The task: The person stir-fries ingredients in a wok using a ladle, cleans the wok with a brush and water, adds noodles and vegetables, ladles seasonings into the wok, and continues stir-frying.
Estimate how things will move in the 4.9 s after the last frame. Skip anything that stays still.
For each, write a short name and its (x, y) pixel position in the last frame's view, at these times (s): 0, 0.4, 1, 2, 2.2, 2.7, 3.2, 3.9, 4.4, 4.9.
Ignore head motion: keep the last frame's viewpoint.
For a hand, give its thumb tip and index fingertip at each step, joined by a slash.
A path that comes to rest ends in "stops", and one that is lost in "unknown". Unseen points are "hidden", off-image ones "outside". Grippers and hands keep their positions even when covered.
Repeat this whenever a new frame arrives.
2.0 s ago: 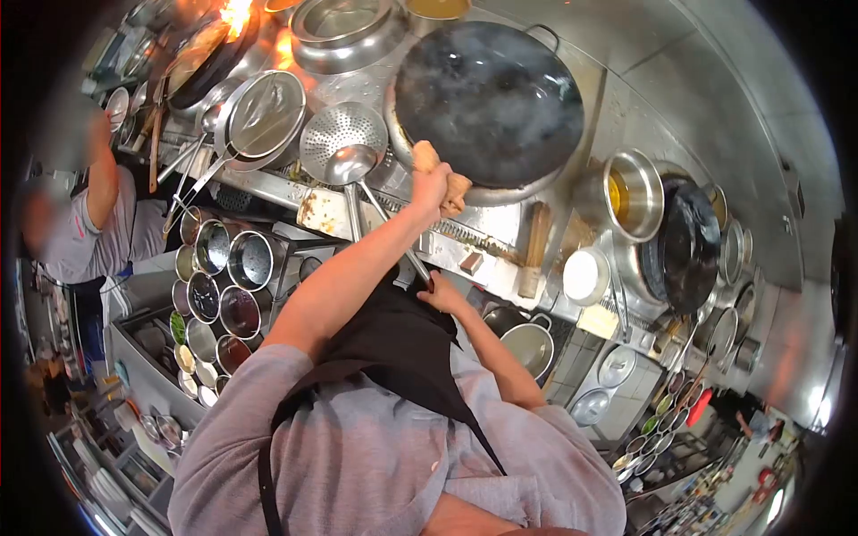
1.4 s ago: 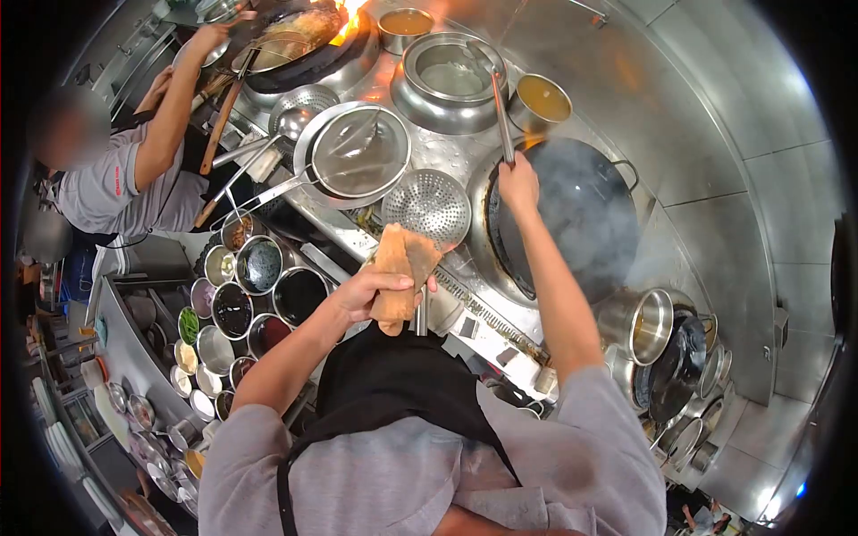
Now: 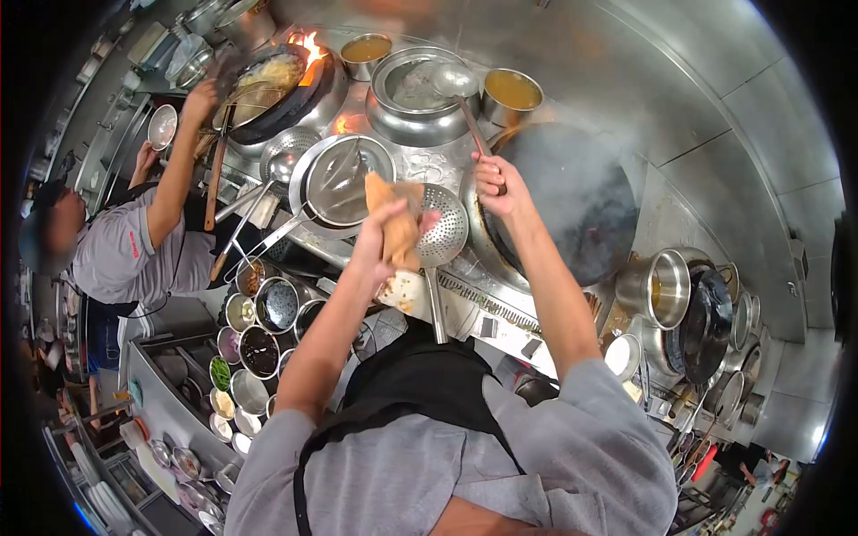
long steel ladle with wooden grip: (468, 117) (522, 196) (490, 259) (440, 277) stops
orange cloth: (395, 221) (506, 247) (504, 362) (514, 366) (541, 367) (588, 401) (617, 380) (563, 373) (523, 293) (528, 277)
bamboo wok brush: (594, 308) (594, 308) (594, 308) (594, 308) (594, 308) (594, 308) (594, 308) (594, 308) (580, 325) (593, 264)
left hand: (405, 203)/(419, 200) (511, 245)/(528, 252) (511, 372)/(498, 350) (508, 365)/(502, 337) (544, 382)/(541, 353) (510, 405)/(514, 380) (546, 356)/(552, 337) (559, 359)/(561, 347) (516, 259)/(534, 279) (532, 267)/(527, 268)
right hand: (484, 157)/(480, 157) (513, 322)/(495, 312) (486, 395)/(489, 395) (543, 368)/(542, 358) (561, 374)/(552, 358) (657, 395)/(664, 378) (682, 394)/(701, 380) (592, 377)/(589, 356) (575, 353)/(597, 347) (603, 317)/(613, 297)

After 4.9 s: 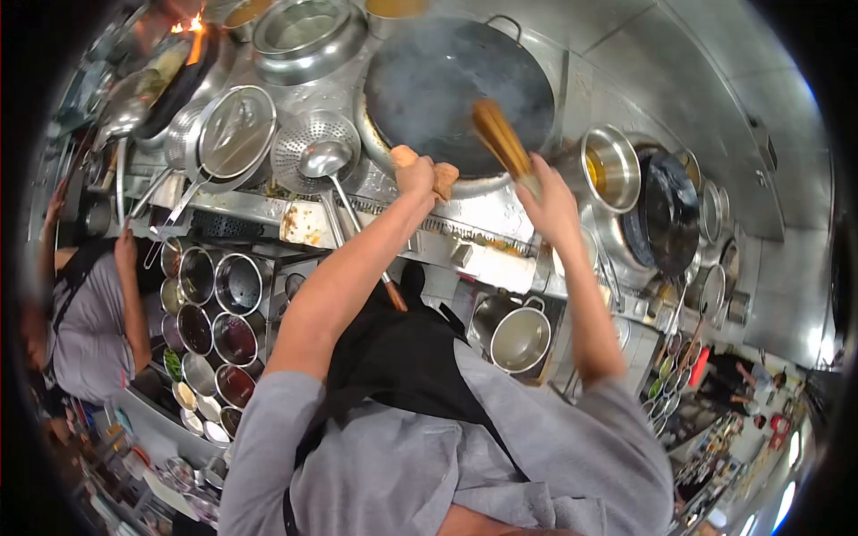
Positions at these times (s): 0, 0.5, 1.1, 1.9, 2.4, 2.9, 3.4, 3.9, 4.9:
orange cloth: (429, 172) (433, 175) (435, 174) (432, 174) (433, 174) (385, 247) (430, 171) (409, 182) (501, 138)
black wok: (459, 98) (455, 95) (458, 95) (456, 96) (455, 94) (454, 94) (456, 94) (453, 108) (546, 101)
bamboo wok brush: (507, 145) (441, 119) (508, 124) (432, 92) (437, 106) (481, 139) (482, 142) (443, 157) (509, 150)
left hand: (430, 159)/(428, 162) (431, 163)/(428, 165) (433, 162)/(430, 166) (433, 164)/(430, 171) (433, 163)/(423, 171) (395, 223)/(405, 228) (428, 157)/(429, 163) (412, 173)/(408, 175) (511, 158)/(479, 117)
right hand: (520, 192)/(529, 167) (463, 130)/(462, 117) (520, 141)/(520, 123) (452, 106)/(452, 96) (457, 107)/(453, 101) (499, 141)/(492, 132) (499, 147)/(496, 130) (476, 182)/(467, 153) (523, 195)/(528, 167)

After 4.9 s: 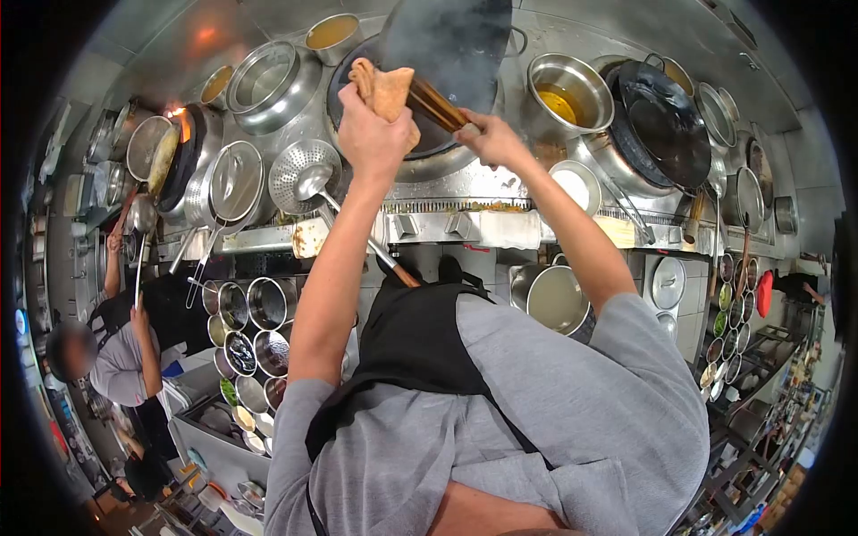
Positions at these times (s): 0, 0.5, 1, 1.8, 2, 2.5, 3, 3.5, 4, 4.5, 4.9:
long steel ladle with wooden grip: (338, 209) (338, 209) (338, 209) (338, 209) (341, 210) (352, 211) (582, 126) (596, 131) (497, 118) (349, 178) (349, 215)
orange cloth: (385, 94) (359, 170) (380, 230) (377, 480) (387, 493) (368, 412) (365, 320) (400, 193) (398, 153) (350, 234) (320, 309)
black wok: (442, 51) (394, 94) stops
bamboo wok brush: (440, 107) (511, 177) (510, 186) stops
left hand: (404, 106)/(358, 88) (361, 162)/(342, 168) (375, 215)/(375, 210) (364, 480)/(367, 471) (374, 491)/(379, 484) (368, 406)/(364, 400) (387, 326)/(366, 307) (416, 206)/(396, 177) (394, 173)/(386, 152) (364, 227)/(340, 217) (331, 304)/(311, 303)
right hand: (458, 138)/(460, 114) (503, 204)/(522, 182) (409, 226)/(410, 209) (359, 428)/(351, 420) (368, 325)/(363, 307) (377, 319)/(374, 313) (562, 191)/(561, 190) (606, 162)/(614, 171) (523, 188)/(516, 183) (409, 251)/(404, 235) (415, 255)/(413, 263)

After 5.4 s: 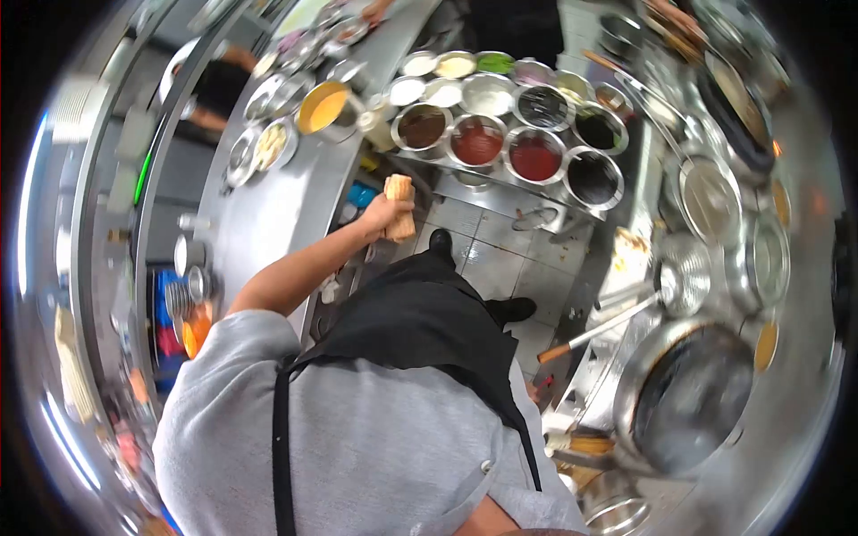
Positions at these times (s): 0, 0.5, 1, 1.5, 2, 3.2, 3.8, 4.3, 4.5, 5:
long steel ladle with wooden grip: (630, 314) (630, 314) (630, 314) (630, 314) (630, 314) (630, 314) (630, 314) (630, 314) (630, 314) (565, 201)
orange cloth: (399, 206) (278, 181) (263, 182) (244, 174) (238, 168) (200, 98) (708, 310) outside outside (219, 176)
small steel bowl: (275, 145) (272, 146) (276, 152) (257, 140) (259, 123) (144, 115) (170, 51) hidden (230, 3) (213, 146)
portion of noodles and vegetables: (271, 145) (270, 145) (277, 153) (257, 145) (268, 137) (286, 107) (680, 326) stops
handful of chopped red onion: hidden hidden hidden hidden (564, 100) (727, 345) (727, 345) (727, 345) (727, 345) hidden
left hand: (411, 204)/(407, 201) (266, 172)/(263, 188) (270, 171)/(267, 176) (252, 163)/(253, 165) (247, 156)/(244, 155) (196, 107)/(225, 95) (693, 254)/(743, 272) outside (342, 8)/(360, 5) (226, 168)/(227, 170)
right hand: (546, 362)/(541, 362) (521, 275)/(520, 276) (470, 139)/(475, 142) (525, 74)/(531, 72) (529, 72)/(534, 74) unknown

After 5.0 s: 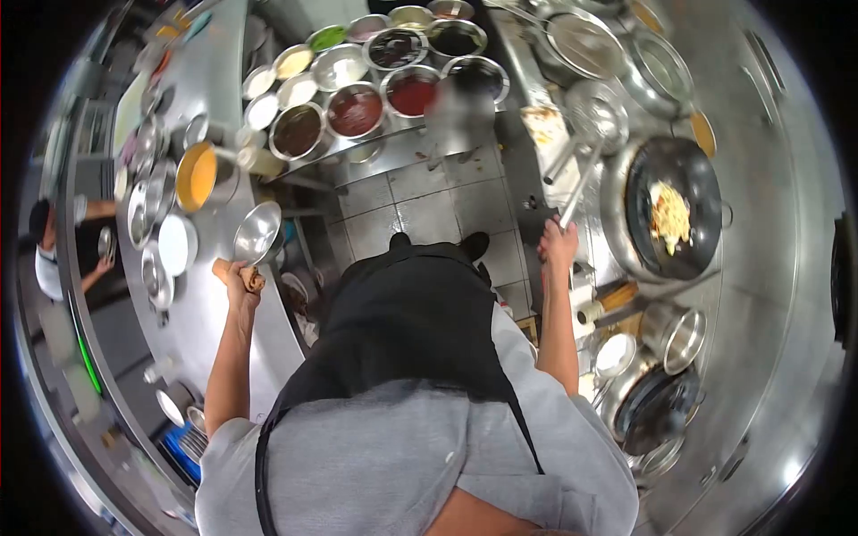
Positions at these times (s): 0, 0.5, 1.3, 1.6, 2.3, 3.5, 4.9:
long steel ladle with wooden grip: (587, 172) (449, 128) (577, 153) (696, 265) (674, 257) (683, 278) (715, 148)
orange cloth: (239, 276) (244, 309) (363, 215) (415, 186) (656, 216) (656, 220) (597, 119)
small steel bowl: (257, 233) (181, 330) (181, 330) hidden hidden hidden hidden
left hand: (244, 261)/(246, 263) (236, 296)/(251, 294) (374, 200)/(374, 204) (434, 173)/(432, 178) (668, 234)/(659, 211) (648, 217)/(660, 210) (607, 128)/(600, 121)
right hand: (546, 221)/(553, 217) (453, 222)/(453, 215) (578, 285)/(569, 265) (645, 307)/(648, 302) (642, 286)/(643, 286) (618, 308)/(623, 310) (728, 181)/(726, 172)

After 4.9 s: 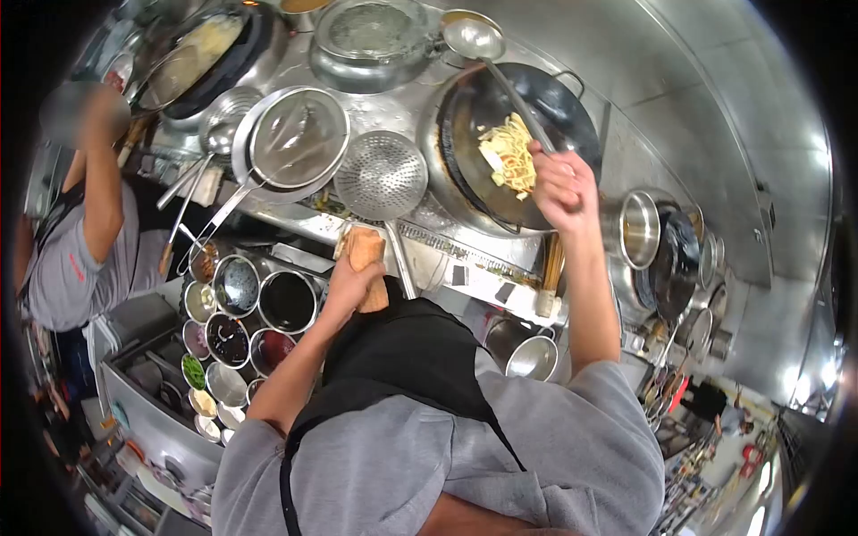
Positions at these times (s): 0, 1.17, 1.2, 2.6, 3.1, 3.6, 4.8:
long steel ladle with wooden grip: (503, 80) (424, 58) (431, 60) (428, 57) (497, 90) (597, 212) (594, 226)
orange cloth: (367, 264) (414, 288) (418, 292) (386, 428) (412, 384) (441, 308) (501, 233)
left hand: (382, 268)/(372, 247) (433, 301)/(415, 266) (436, 304)/(418, 268) (402, 419)/(370, 409) (435, 379)/(406, 361) (457, 308)/(435, 287) (505, 213)/(507, 226)
right hand: (553, 156)/(540, 146) (444, 84)/(436, 83) (457, 89)/(450, 87) (428, 82)/(430, 85) (518, 124)/(518, 123) (616, 259)/(612, 255) (581, 293)/(582, 288)

